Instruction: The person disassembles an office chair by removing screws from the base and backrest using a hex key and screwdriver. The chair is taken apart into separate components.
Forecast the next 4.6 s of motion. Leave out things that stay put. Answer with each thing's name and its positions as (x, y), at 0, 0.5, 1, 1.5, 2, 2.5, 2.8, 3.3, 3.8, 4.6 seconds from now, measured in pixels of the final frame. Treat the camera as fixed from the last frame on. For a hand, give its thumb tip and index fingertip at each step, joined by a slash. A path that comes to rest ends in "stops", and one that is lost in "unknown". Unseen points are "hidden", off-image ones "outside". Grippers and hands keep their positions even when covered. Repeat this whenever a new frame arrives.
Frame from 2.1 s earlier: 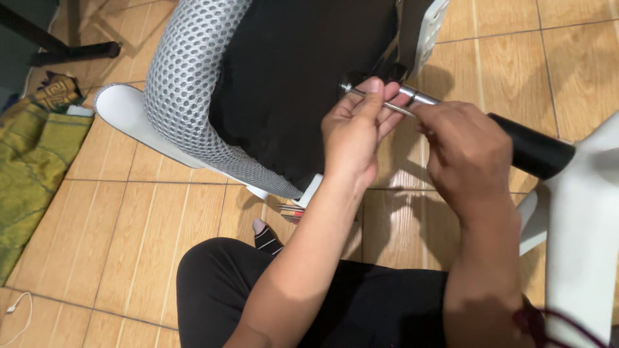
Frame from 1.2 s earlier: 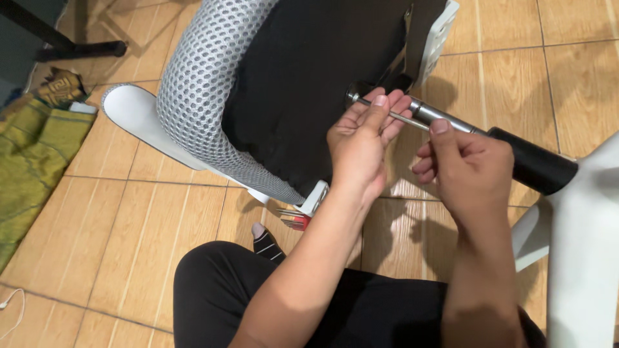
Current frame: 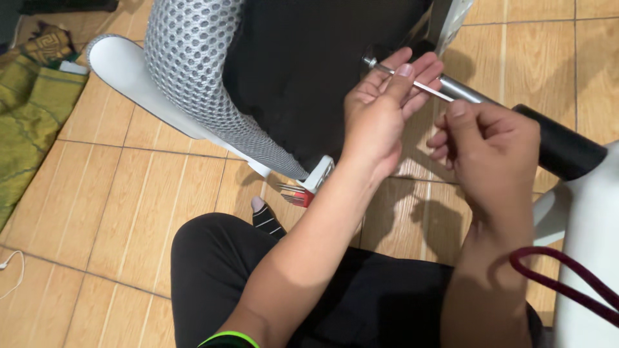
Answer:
long silver hex key: (419, 85) (424, 88) (420, 88) (424, 96) (357, 126) (357, 122) (357, 120) (357, 117) (402, 178) (448, 239)
small silver screw: (369, 62) (371, 61) (368, 63) (365, 65) (353, 56) (351, 50) (343, 43) (337, 38) (408, 197) (393, 231)
left hand: (405, 66)/(409, 52) (409, 66)/(413, 60) (409, 63)/(418, 63) (410, 80)/(415, 57) (359, 179)/(361, 166) (275, 142)/(275, 134) (243, 149)/(240, 143) (252, 151)/(250, 147) (381, 252)/(382, 238) (381, 325)/(381, 305)
right hand: (454, 104)/(442, 121) (480, 91)/(451, 112) (458, 99)/(443, 112) (462, 89)/(468, 72) (365, 62)/(357, 85) (354, 32)/(353, 52) (355, 32)/(344, 61) (340, 48)/(346, 41) (408, 209)/(408, 203) (399, 232)/(401, 218)

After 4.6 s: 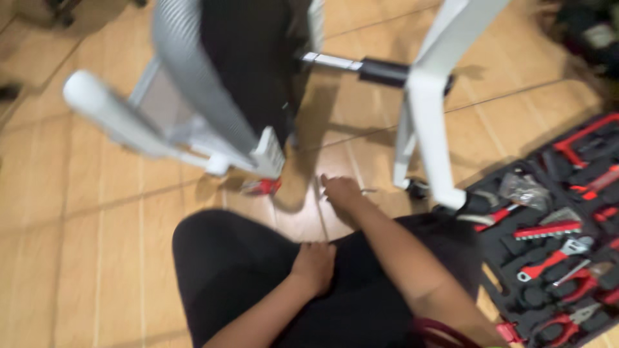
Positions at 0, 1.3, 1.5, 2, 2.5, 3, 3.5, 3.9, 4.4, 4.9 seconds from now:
gray and white office chair: (266, 53) (251, 41) (247, 39) (252, 70) stops
long silver hex key: (366, 191) (340, 180) (332, 158) (312, 104) (313, 121) (309, 124) stops
small silver screw: (324, 196) (328, 171) stops
small silver screw: hidden hidden hidden (294, 97) (290, 106) (287, 110) stops
left hand: (331, 268)/(328, 254) (219, 85)/(148, 48) (218, 88)/(139, 50) (316, 180)/(321, 180) (296, 123)/(302, 123) (296, 123)/(299, 123) (302, 120)/(301, 122) stops
right hand: (330, 198)/(328, 186) (359, 160)/(355, 153) (354, 130)/(349, 125) (332, 105)/(334, 104) (327, 118)/(330, 119) (325, 123)/(328, 124) (321, 126)/(321, 123) (321, 127)/(316, 137) stops

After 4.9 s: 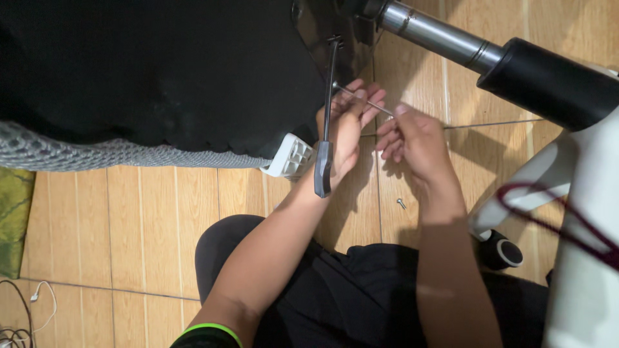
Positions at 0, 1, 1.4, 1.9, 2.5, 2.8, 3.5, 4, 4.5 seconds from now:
small silver screw: (335, 85) (336, 88) (333, 90) (326, 86) (326, 90) stops
left hand: (362, 93)/(363, 81) (366, 95)/(364, 88) (361, 94)/(362, 85) (362, 94)/(361, 91) (362, 98)/(361, 88) (359, 93)/(359, 96) (361, 96)/(361, 102) (363, 95)/(362, 104) (356, 97)/(356, 94)
right hand: (399, 105)/(382, 125) (402, 109)/(388, 121) (399, 112)/(392, 124) (406, 109)/(397, 115) (401, 106)/(387, 133) (390, 114)/(392, 105) (384, 115)/(387, 109) (390, 109)/(386, 111) (387, 118)/(380, 119)

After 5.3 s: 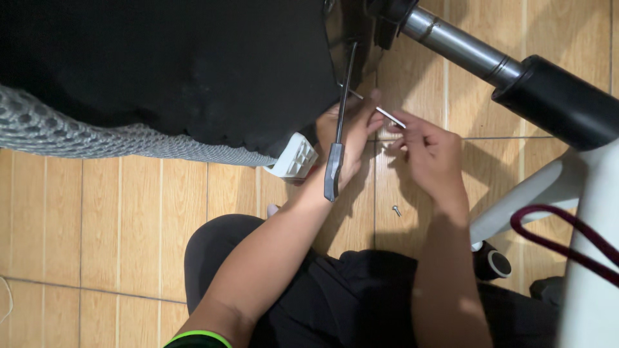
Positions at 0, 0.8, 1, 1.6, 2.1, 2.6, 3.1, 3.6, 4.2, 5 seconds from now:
left hand: (374, 94)/(375, 104) (374, 101)/(376, 101) (373, 98)/(377, 100) (375, 99)/(378, 100) (375, 95)/(377, 100) (374, 91)/(378, 102) (376, 93)/(380, 103) (381, 98)/(382, 93) (373, 95)/(375, 97) (372, 97)/(376, 95)
right hand: (414, 119)/(397, 114) (417, 111)/(405, 115) (418, 113)/(402, 115) (419, 112)/(403, 117) (425, 109)/(404, 118) (409, 122)/(405, 112) (406, 125)/(397, 119) (413, 111)/(395, 136) (414, 114)/(394, 124) (407, 115)/(393, 128)

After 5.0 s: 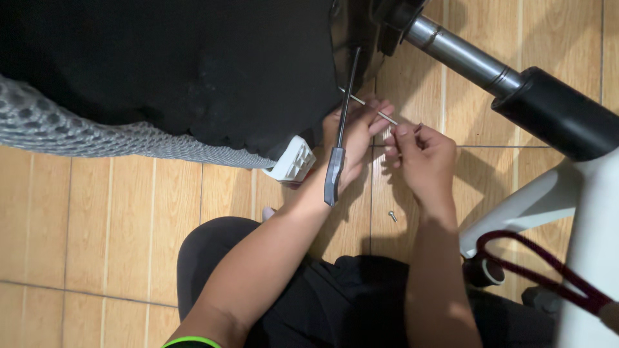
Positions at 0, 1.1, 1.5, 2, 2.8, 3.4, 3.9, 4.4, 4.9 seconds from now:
gray and white office chair: (292, 42) (292, 42) (292, 42) (292, 42) (292, 42) (292, 42) (292, 42) outside outside
long silver hex key: (377, 112) (380, 109) (377, 112) (456, 113) (483, 154) (479, 149) hidden hidden hidden
small silver screw: (342, 90) (343, 89) (345, 89) (367, 136) (392, 191) (396, 202) (408, 183) stops
hex key set in red holder: (302, 180) (302, 180) (302, 180) (302, 180) (302, 180) (302, 180) (302, 180) (302, 180) (312, 151)
left hand: (372, 102)/(376, 101) (366, 98)/(369, 102) (361, 98)/(368, 95) (392, 120)/(398, 118) (396, 182)/(398, 183) (396, 195)/(408, 176) (265, 150)/(134, 130) (288, 120)/(178, 89) (337, 172)/(341, 161)
right hand: (407, 123)/(391, 134) (404, 131)/(403, 116) (402, 127)/(393, 120) (470, 132)/(468, 118) (482, 180)/(478, 165) (474, 175)/(472, 167) outside outside outside

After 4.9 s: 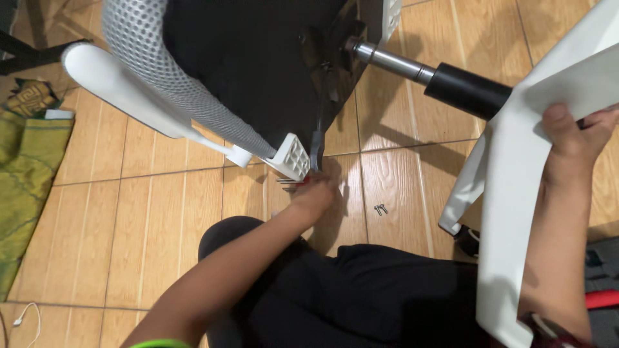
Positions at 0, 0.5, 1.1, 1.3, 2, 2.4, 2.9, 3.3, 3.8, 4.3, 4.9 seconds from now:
gray and white office chair: (290, 46) (307, 35) (307, 35) (307, 35) (307, 35) (307, 35) (307, 35) (307, 35) (307, 35) (289, 43) outside
hex key set in red holder: (302, 181) (346, 181) outside outside outside outside outside outside (592, 264) stops
left hand: (325, 199)/(328, 190) (348, 186)/(345, 179) outside outside outside outside outside/(541, 325) (418, 330)/(430, 312) (287, 209)/(281, 192) (276, 140)/(219, 130) (286, 59)/(229, 31)
right hand: (552, 112)/(578, 93) outside outside outside outside outside outside outside outside (533, 85)/(614, 39) (604, 78)/(608, 75)

